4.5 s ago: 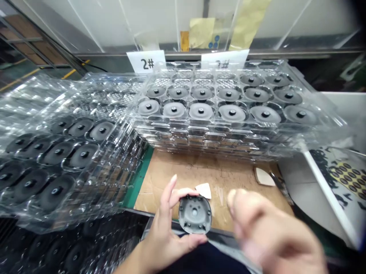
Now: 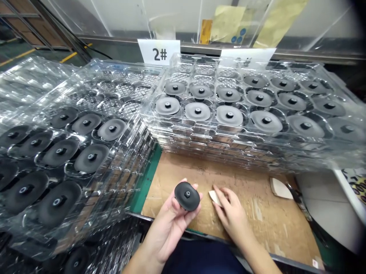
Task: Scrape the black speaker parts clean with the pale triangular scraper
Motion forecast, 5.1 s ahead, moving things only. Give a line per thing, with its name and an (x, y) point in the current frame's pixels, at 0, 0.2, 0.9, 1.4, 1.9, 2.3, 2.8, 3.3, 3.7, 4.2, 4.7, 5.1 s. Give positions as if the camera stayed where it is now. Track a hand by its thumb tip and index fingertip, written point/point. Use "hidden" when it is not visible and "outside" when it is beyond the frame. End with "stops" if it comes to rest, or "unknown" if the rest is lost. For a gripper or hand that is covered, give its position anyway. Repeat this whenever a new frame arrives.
black speaker part: (187, 196) (194, 196) (230, 220) (237, 228) (231, 255) (218, 224) (219, 220) (217, 222) (229, 225) (245, 223) (241, 212) (249, 231)
pale triangular scraper: (215, 198) (219, 196) (229, 225) (224, 233) (230, 216) (238, 194) (218, 204) (219, 251) (237, 235) (232, 253) (230, 225) (234, 231)
left hand: (176, 196)/(186, 183) (180, 196)/(189, 183) (227, 224)/(222, 200) (246, 258)/(231, 207) (243, 264)/(239, 227) (210, 233)/(214, 200) (206, 220)/(210, 197) (217, 230)/(209, 193) (221, 232)/(215, 194) (216, 214)/(211, 188) (211, 206)/(205, 182) (223, 225)/(211, 191)
right hand: (217, 201)/(214, 187) (219, 202)/(214, 193) (235, 230)/(221, 215) (252, 258)/(239, 240) (243, 241)/(218, 231) (237, 198)/(231, 187) (233, 215)/(225, 192) (222, 239)/(208, 225) (245, 247)/(232, 230) (249, 242)/(236, 224) (237, 225)/(228, 216) (239, 240)/(223, 228)

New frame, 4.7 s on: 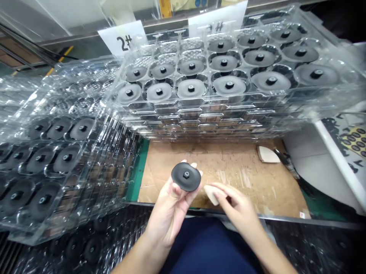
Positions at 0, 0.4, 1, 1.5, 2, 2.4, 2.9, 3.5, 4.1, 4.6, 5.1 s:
black speaker part: (186, 176) (188, 188) (191, 196) (191, 189) (187, 190) (196, 192) (184, 201) (186, 211) (192, 227) (188, 259) outside
pale triangular scraper: (212, 195) (194, 196) (192, 211) (222, 224) (195, 216) (226, 200) (187, 224) (214, 183) (199, 210) outside hidden
left hand: (178, 180)/(181, 160) (188, 193)/(185, 167) (186, 204)/(192, 172) (184, 198)/(191, 168) (181, 199)/(185, 169) (190, 207)/(194, 171) (188, 220)/(189, 176) (170, 228)/(192, 186) (190, 230)/(203, 195) outside/(200, 214) unknown
right hand: (217, 193)/(209, 187) (197, 202)/(181, 195) (204, 214)/(182, 210) (223, 223)/(209, 221) (201, 225)/(185, 224) (225, 203)/(214, 188) (198, 218)/(182, 209) (218, 184)/(209, 176) (205, 218)/(185, 218) outside/(171, 270) unknown

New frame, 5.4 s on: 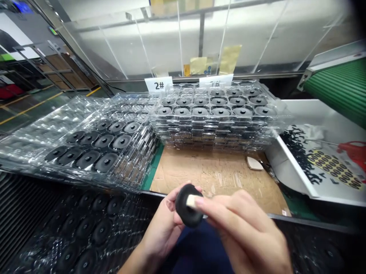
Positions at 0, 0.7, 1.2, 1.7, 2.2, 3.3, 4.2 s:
black speaker part: (190, 205) (192, 171) (188, 161) (197, 178) (198, 165) (195, 166) (199, 163)
pale triangular scraper: (194, 202) (190, 159) (205, 168) (194, 166) (216, 171) (210, 177) (197, 169)
left hand: (189, 211)/(188, 183) (192, 169)/(190, 160) (190, 165)/(186, 154) (203, 171)/(212, 175) (197, 165)/(203, 160) (190, 163)/(195, 160) (199, 166)/(202, 159)
right hand: (213, 211)/(193, 196) (201, 162)/(195, 153) (208, 167)/(202, 163) (201, 171)/(192, 170) (219, 171)/(213, 166) (212, 175)/(208, 172) (207, 173)/(198, 166)

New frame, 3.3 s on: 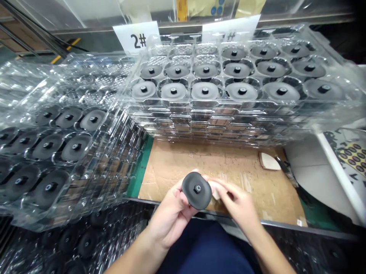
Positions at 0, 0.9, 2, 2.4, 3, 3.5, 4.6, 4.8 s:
black speaker part: (197, 190) (204, 197) (206, 224) (203, 218) (200, 204) (201, 201) (210, 218) (204, 210)
pale triangular scraper: (215, 191) (201, 215) (207, 195) (206, 207) (227, 212) (201, 201) (227, 178) (189, 220)
left hand: (188, 193)/(196, 173) (208, 215)/(208, 181) (207, 224)/(220, 203) (215, 231)/(219, 200) (195, 223)/(205, 180) (209, 216)/(206, 180) (209, 222)/(220, 197) (210, 223)/(224, 199)
right hand: (219, 189)/(212, 182) (220, 223)/(204, 212) (215, 194)/(208, 190) (224, 218)/(202, 217) (236, 209)/(226, 198) (207, 207)/(191, 192) (229, 186)/(220, 175) (227, 229)/(200, 217)

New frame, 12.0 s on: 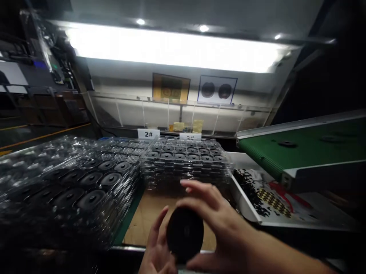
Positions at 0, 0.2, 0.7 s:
black speaker part: (185, 233) (178, 243) (158, 215)
pale triangular scraper: hidden (175, 212) (179, 222)
left hand: (173, 255)/(167, 210) (170, 250)/(172, 219) (153, 210)/(152, 213)
right hand: (190, 252)/(182, 201) (172, 269)/(173, 224) (182, 225)/(180, 220)

